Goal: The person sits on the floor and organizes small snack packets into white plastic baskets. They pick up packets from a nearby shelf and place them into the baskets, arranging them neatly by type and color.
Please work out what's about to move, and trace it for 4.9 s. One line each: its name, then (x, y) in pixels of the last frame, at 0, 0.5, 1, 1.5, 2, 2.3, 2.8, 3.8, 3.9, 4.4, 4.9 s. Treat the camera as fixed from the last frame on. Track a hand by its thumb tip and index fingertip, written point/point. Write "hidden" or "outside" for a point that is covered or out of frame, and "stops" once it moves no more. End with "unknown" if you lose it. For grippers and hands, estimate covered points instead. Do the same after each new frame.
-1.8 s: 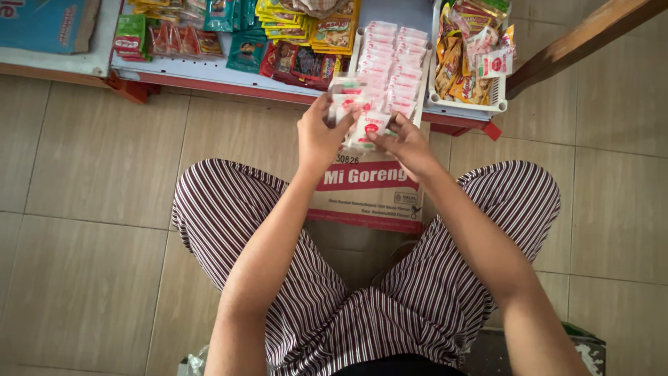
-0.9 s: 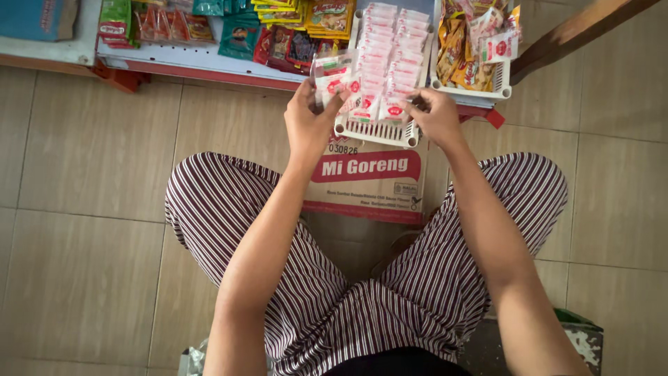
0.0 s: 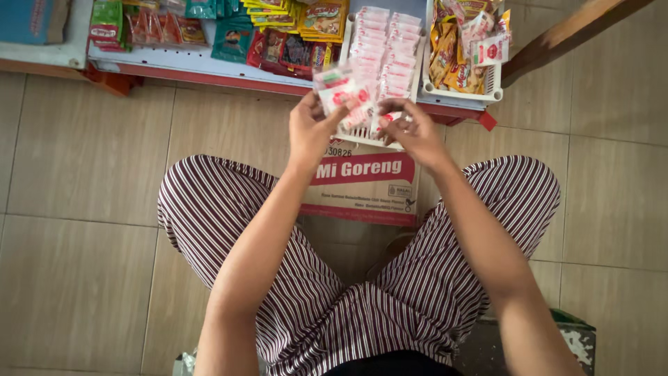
white sachet with red logo: (355, 101) (380, 111) (397, 134) (380, 117) (383, 115) (393, 123) (392, 104) (360, 113) (360, 114) (360, 109) (357, 114)
white sachet with red logo: (337, 93) (342, 100) (340, 100) (350, 106) (351, 108) (364, 121) (349, 104) (323, 92) (325, 92) (325, 90) (330, 96)
left hand: (350, 105)/(341, 94) (330, 92)/(342, 90) (338, 95)/(344, 91) (362, 115)/(356, 96) (360, 117)/(352, 99) (375, 129)/(369, 116) (350, 105)/(349, 91) (325, 91)/(324, 83) (325, 90)/(325, 84) (327, 90)/(327, 85) (331, 94)/(332, 88)
right hand: (384, 124)/(382, 110) (395, 116)/(395, 105) (417, 141)/(412, 126) (412, 98)/(398, 103) (396, 105)/(395, 103) (399, 107)/(399, 101) (399, 107)/(401, 101) (358, 125)/(376, 91) (357, 126)/(368, 98) (359, 121)/(364, 99) (368, 115)/(373, 101)

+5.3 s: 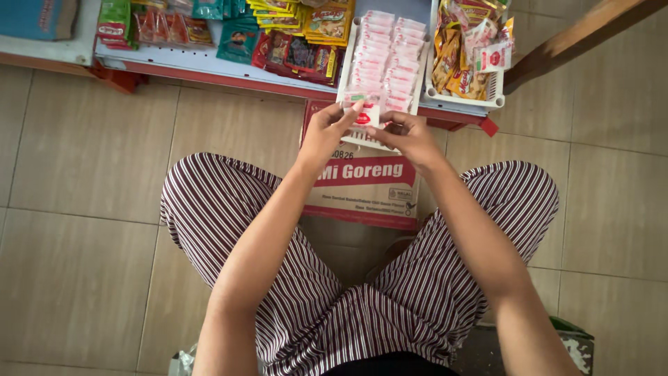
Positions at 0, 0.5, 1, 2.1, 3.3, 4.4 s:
white sachet with red logo: (362, 113) (398, 120) (382, 133) (366, 119) hidden hidden
white sachet with red logo: (494, 57) (494, 57) (494, 57) (494, 57) (488, 44) (465, 54)
left hand: (357, 109)/(363, 110) (376, 138)/(371, 114) (374, 126)/(370, 123) (325, 92)/(346, 101) (371, 97)/(372, 84) (365, 111)/(371, 105)
right hand: (374, 132)/(374, 123) (398, 106)/(401, 98) (382, 123)/(384, 113) (373, 126)/(378, 126) (456, 74)/(477, 34) (468, 63)/(471, 54)

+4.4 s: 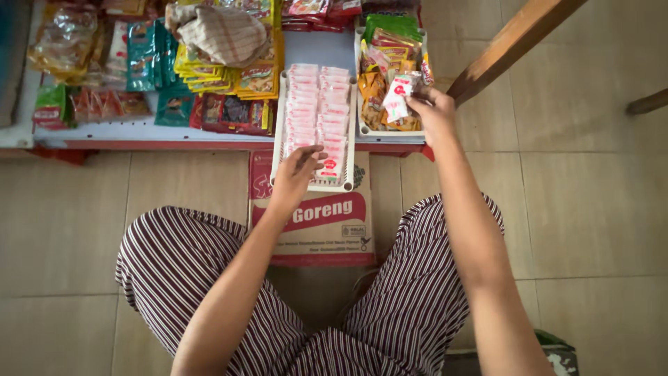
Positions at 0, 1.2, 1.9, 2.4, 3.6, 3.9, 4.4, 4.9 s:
white sachet with red logo: (400, 94) (325, 153) (324, 132) (330, 126) (372, 153) (365, 136) (352, 139) (344, 148)
white sachet with red logo: hidden (319, 150) (318, 140) (322, 133) (310, 148) (295, 142) stops
white sachet with red logo: hidden (333, 180) (338, 170) (334, 166) (318, 165) (302, 160) stops
left hand: (314, 157)/(320, 150) (318, 171)/(306, 143) (320, 157)/(313, 143) (327, 172)/(316, 142) (303, 157)/(291, 140) (286, 150)/(275, 133) (286, 145)/(276, 130) (284, 144)/(276, 129)
right hand: (408, 98)/(409, 90) (341, 151)/(342, 135) (338, 139)/(337, 128) (348, 135)/(345, 122) (391, 141)/(379, 130) (363, 143)/(371, 118) (356, 155)/(363, 132) (348, 165)/(352, 141)

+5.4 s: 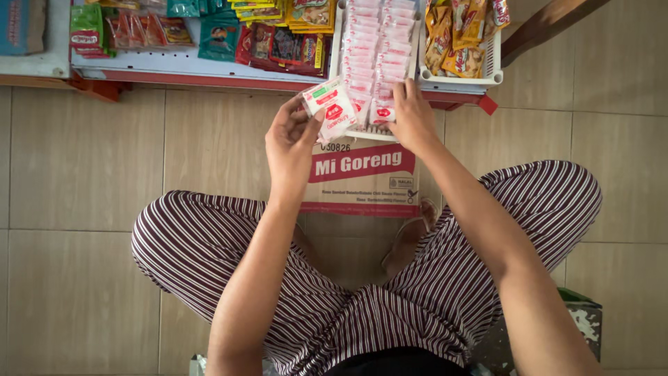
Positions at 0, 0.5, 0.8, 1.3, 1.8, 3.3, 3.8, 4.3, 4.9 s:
white sachet with red logo: (331, 109) (333, 108) (338, 109) (364, 112) (372, 103) (381, 115) (378, 115) (384, 112) hidden
white sachet with red logo: hidden hidden hidden hidden (354, 144) (336, 143) (337, 142) (338, 140) (342, 136)
left hand: (320, 115)/(308, 95) (322, 115)/(310, 95) (328, 114)/(316, 93) (350, 122)/(339, 95) (349, 130)/(352, 119) (331, 125)/(325, 108) (334, 124)/(326, 107) (334, 124)/(326, 108) (327, 115)/(328, 102)
right hand: (385, 127)/(395, 87) (380, 123)/(399, 87) (377, 114)/(399, 79) (381, 120)/(378, 108) (392, 104)/(391, 95) (392, 119)/(403, 108) (387, 111)/(400, 81) (380, 125)/(396, 95) (365, 151)/(358, 120)

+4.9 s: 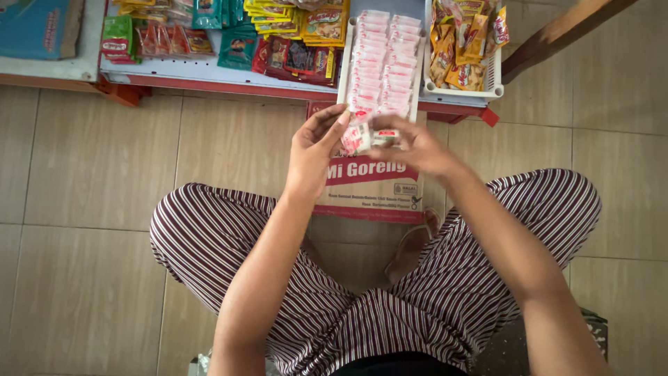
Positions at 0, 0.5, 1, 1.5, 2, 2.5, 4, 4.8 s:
white sachet with red logo: (355, 139) (368, 122) (371, 122) (356, 131) (386, 110) (366, 116) (369, 114) (362, 119)
left hand: (343, 119)/(344, 107) (362, 136)/(355, 104) (341, 121)/(347, 117) (337, 117)/(348, 113) (316, 110)/(337, 113) (318, 112)/(340, 117) (339, 128)/(352, 134) (359, 124)/(354, 95)
right hand: (375, 155)/(370, 126) (391, 132)/(382, 124) (388, 129)/(393, 121) (372, 143)/(377, 106) (394, 115)/(400, 108) (365, 125)/(378, 118) (366, 120)/(361, 102) (424, 67)/(439, 35)

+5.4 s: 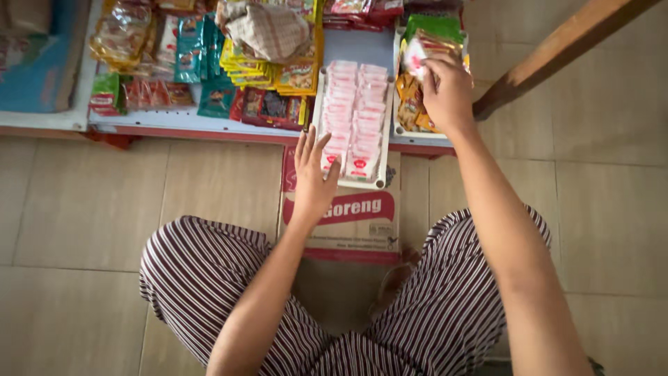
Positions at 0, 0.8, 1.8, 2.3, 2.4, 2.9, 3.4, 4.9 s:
white plastic basket of pink-white sachets: (353, 124) (353, 124) (353, 124) (353, 124) (353, 124) (353, 124) (353, 124) (360, 77)
white sachet with red logo: (416, 59) (356, 137) (380, 144) (376, 160) (374, 161) (378, 152) (375, 157) (376, 117)
left hand: (339, 160)/(328, 133) (342, 162)/(347, 162) (344, 178)/(349, 161) (340, 190)/(340, 174) (341, 194)/(341, 176) (343, 197)/(342, 179) (343, 199)/(343, 179) (328, 181)/(319, 156)
right hand: (428, 70)/(423, 62) (364, 152)/(365, 132) (380, 146)/(385, 126) (374, 161)/(371, 146) (373, 165)/(372, 145) (373, 166)/(381, 138) (375, 165)/(380, 137) (382, 146)/(367, 130)

